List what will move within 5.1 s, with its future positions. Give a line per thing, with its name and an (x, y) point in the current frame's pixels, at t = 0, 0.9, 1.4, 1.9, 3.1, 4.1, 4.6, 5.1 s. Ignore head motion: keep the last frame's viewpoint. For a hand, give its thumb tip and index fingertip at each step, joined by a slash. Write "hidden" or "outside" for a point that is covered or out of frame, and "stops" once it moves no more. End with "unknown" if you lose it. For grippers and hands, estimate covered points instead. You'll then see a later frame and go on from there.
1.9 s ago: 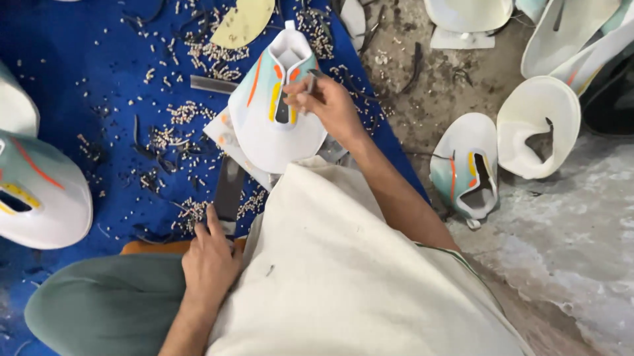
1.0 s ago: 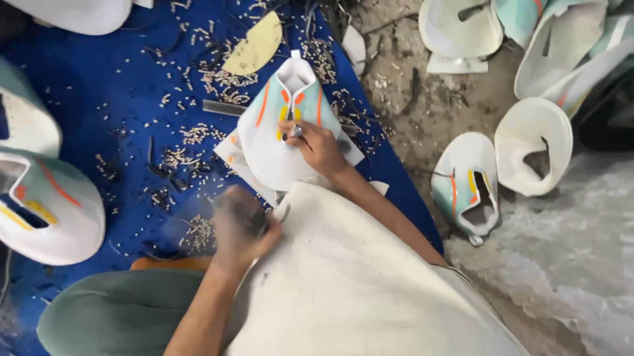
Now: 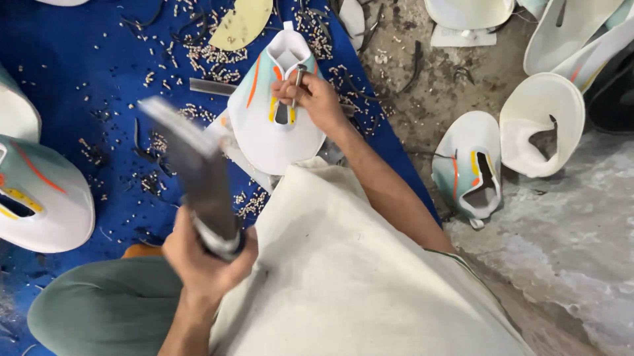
flat metal bar with wrapped handle: (205, 193) (169, 291) (147, 281) (156, 185) (217, 155) (184, 224) (192, 235) (184, 240)
small metal hole punch: (298, 81) (291, 76) (296, 65) (301, 50) (289, 65) (272, 86) (278, 77) (282, 59)
left hand: (250, 228)/(217, 205) (262, 207)/(220, 193) (268, 191)/(232, 177) (266, 195)/(233, 184) (259, 201)/(223, 187) (198, 195)/(192, 202) (259, 192)/(224, 177) (257, 186)/(226, 165)
right hand: (289, 82)/(286, 87) (279, 87)/(280, 87) (285, 66)/(284, 68) (293, 45)/(288, 48) (285, 70)/(280, 71) (264, 90)/(263, 92) (269, 79)/(267, 80) (272, 66)/(272, 69)

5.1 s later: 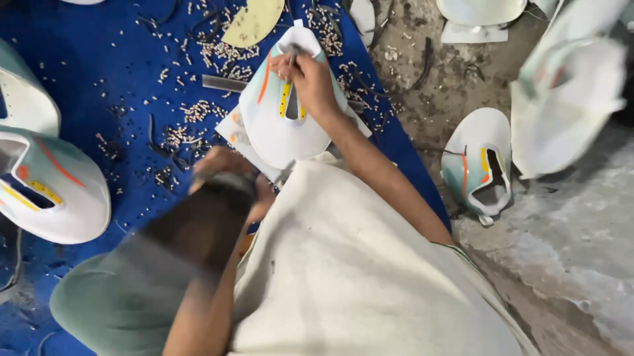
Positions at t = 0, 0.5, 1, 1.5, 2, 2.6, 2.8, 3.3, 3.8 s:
flat metal bar with wrapped handle: (193, 232) (151, 276) (178, 135) (249, 151) (244, 210) stops
small metal hole punch: (291, 59) (299, 45) (294, 38) (310, 47) (375, 21) (415, 9) (353, 105) (344, 14) (330, 139)
white and mint shoe upper: hidden hidden hidden (361, 3) outside (369, 8) (289, 89) (297, 6) (299, 96)
left hand: (265, 183)/(235, 162) (265, 194)/(218, 171) (252, 192)/(208, 170) (263, 184)/(239, 175) (246, 153)/(218, 124) (184, 94)/(157, 87) (238, 142)/(181, 106) (258, 44)/(270, 24) (278, 166)/(295, 142)
right hand: (282, 67)/(282, 70) (286, 49)/(283, 52) (290, 31)/(286, 37) (301, 47)/(296, 50) (362, 26)/(372, 0) (392, 17)/outside (337, 116)/(338, 88) (335, 38)/(325, 2) (337, 141)/(323, 107)

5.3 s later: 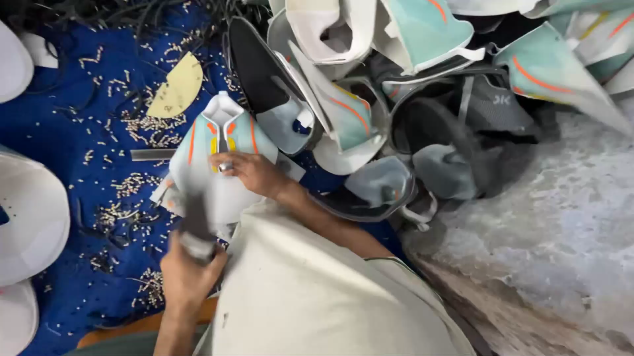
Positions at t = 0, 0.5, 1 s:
flat metal bar with wrapped handle: (196, 218) (218, 211) outside
small metal hole punch: (225, 167) (230, 148) (234, 130)
left hand: (218, 253)/(196, 248) (230, 252)/(204, 243) (191, 285)/(152, 283)
right hand: (228, 170)/(216, 162) (238, 170)/(228, 162) (228, 137)/(228, 141)

